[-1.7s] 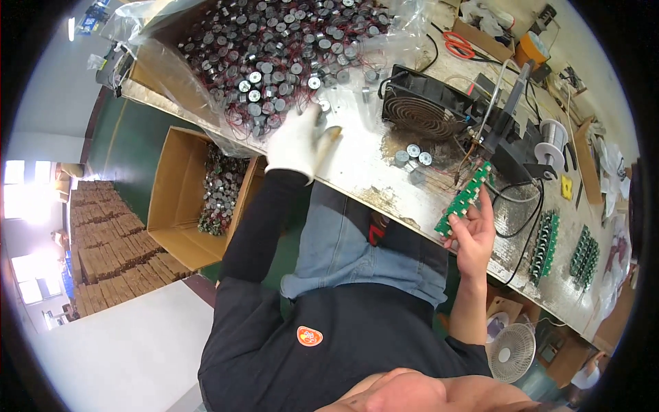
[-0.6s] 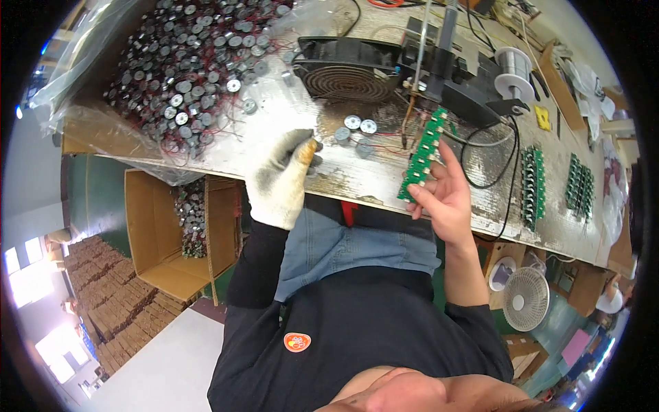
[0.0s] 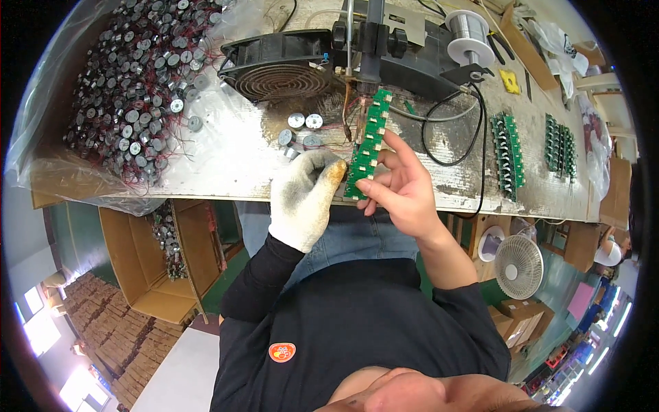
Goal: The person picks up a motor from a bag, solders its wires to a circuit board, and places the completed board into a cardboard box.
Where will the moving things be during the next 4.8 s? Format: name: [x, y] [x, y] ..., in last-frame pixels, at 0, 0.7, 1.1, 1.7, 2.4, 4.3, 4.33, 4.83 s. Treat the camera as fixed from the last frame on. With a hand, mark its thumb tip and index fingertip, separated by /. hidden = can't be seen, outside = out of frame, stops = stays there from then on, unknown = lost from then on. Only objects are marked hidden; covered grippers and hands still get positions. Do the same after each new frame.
left hand: [339, 167]/[337, 162] [334, 157]/[339, 157] [335, 162]/[336, 161] [340, 160]/[336, 161] [342, 163]/[338, 163] [281, 162]/[278, 149] [287, 163]/[284, 150] [339, 171]/[339, 167]

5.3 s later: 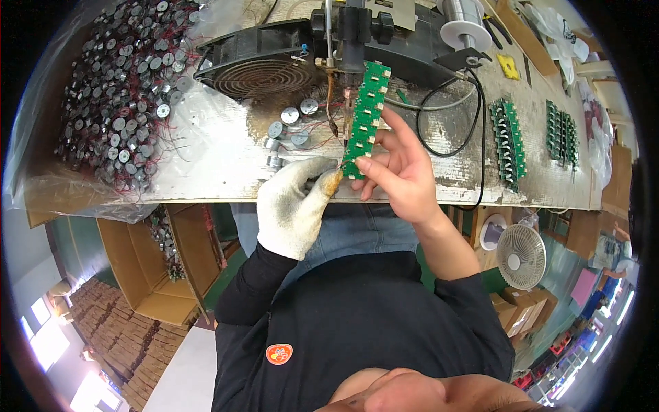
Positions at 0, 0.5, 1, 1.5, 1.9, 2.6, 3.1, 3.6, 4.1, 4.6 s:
green circuit board strip: [366, 119] [365, 120] [367, 122] [368, 116] [368, 112] [368, 118] [369, 121] [371, 119] [382, 116] [363, 117]
small round motor with wires: [275, 162] [279, 162] [273, 160] [276, 144] [278, 142] [280, 140] stops
left hand: [334, 175]/[330, 168] [338, 180]/[333, 173] [336, 171]/[332, 166] [328, 158]/[329, 160] [327, 153]/[329, 152] [327, 153]/[330, 152] [329, 154]/[331, 149] [293, 153]/[288, 148] [170, 169]/[153, 162] [170, 157]/[165, 151]
right hand: [364, 164]/[378, 107] [362, 162]/[378, 106] [361, 169]/[377, 109] [363, 164]/[380, 102] [362, 161]/[380, 98] [362, 166]/[381, 105] [362, 168]/[380, 107] [363, 166]/[382, 107] [375, 156]/[394, 105] [357, 162]/[375, 106]

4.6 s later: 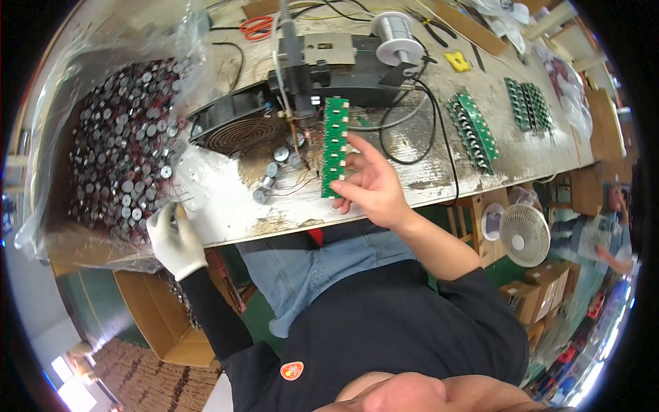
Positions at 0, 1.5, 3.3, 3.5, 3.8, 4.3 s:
green circuit board strip: [335, 147] [343, 131] [341, 136] [342, 135] [344, 132] [341, 137]
small round motor with wires: [261, 196] [278, 163] [283, 161] stops
small round motor with wires: [173, 220] hidden [267, 184] stops
left hand: [179, 210]/[174, 205] [309, 187]/[315, 187] stops
right hand: [337, 187]/[343, 136] [344, 172]/[353, 118] [342, 178]/[352, 122] [341, 176]/[351, 122] [343, 175]/[353, 119] [340, 178]/[350, 124]

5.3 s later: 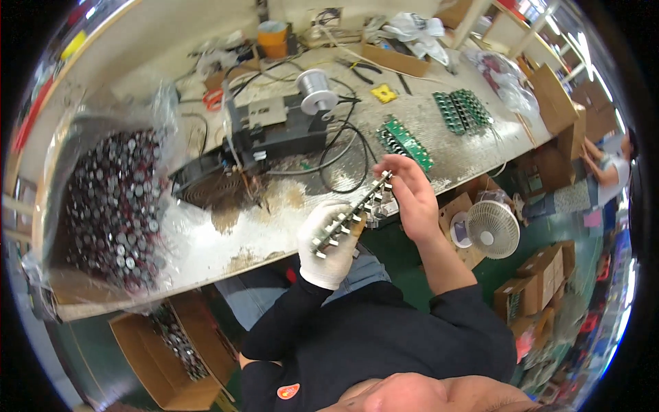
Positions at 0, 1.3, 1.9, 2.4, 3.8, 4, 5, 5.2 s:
green circuit board strip: [352, 214] [328, 166] [332, 162] [339, 163] [346, 170] [327, 179] [194, 361] hidden
left hand: [359, 221]/[351, 209] [333, 168]/[343, 159] [343, 165]/[346, 154] [335, 170]/[339, 157] [334, 171]/[353, 159] [356, 185]/[359, 183] [187, 354]/[186, 349] [167, 337]/[164, 332]
right hand: [390, 183]/[383, 169] [363, 146]/[354, 149] [360, 147]/[351, 149] [357, 149]/[350, 148] [340, 207]/[362, 142] [378, 178]/[389, 143] [427, 129]/[434, 127] [430, 132]/[435, 130]

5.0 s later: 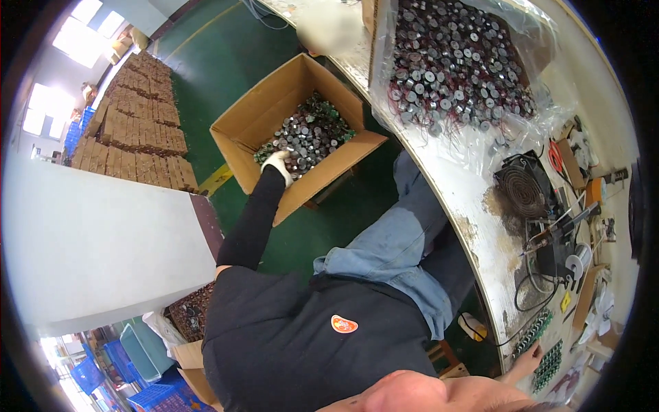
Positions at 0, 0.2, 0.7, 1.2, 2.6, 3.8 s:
green circuit board strip: [537, 332] [537, 332] [540, 338] [559, 344] [539, 310] [527, 296]
small round motor with wires: hidden hidden hidden hidden [459, 129] [483, 149]
left hand: [289, 149]/[294, 147] [328, 132]/[328, 127] [429, 131]/[423, 116] [435, 114]/[443, 112] [474, 113]/[471, 111] [490, 139]/[489, 127]
right hand: [539, 342]/[538, 347] [537, 345]/[537, 348] [537, 349]/[538, 350] [539, 363]/[543, 360] [522, 334]/[527, 329] [509, 308]/[524, 305]

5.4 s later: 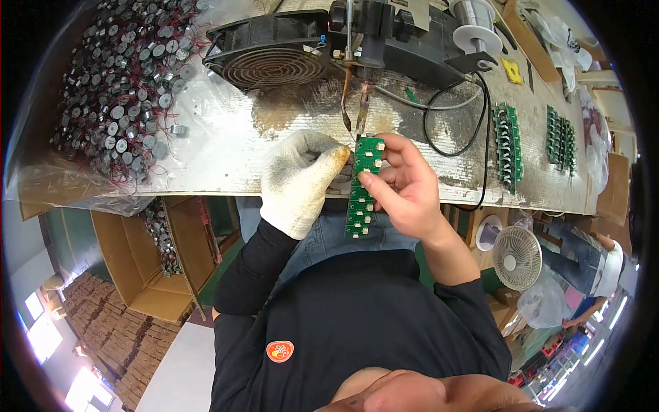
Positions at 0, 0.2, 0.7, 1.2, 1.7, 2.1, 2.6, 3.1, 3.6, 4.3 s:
green circuit board strip: [364, 186] [364, 184] [363, 186] [363, 183] [362, 188] [362, 189] [362, 190] [392, 160] [386, 153] [384, 152]
small round motor with wires: [179, 131] [179, 131] [179, 131] [179, 131] [179, 131] [179, 131] [179, 131] [179, 131] [184, 135] [282, 149]
left hand: [337, 150]/[338, 152] [339, 149]/[339, 150] [337, 153]/[336, 151] [338, 147]/[337, 144] [339, 153]/[338, 153] [342, 152]/[340, 153] [341, 154]/[339, 153] [238, 145]/[221, 135] [197, 131]/[188, 130] [277, 149]/[281, 137]

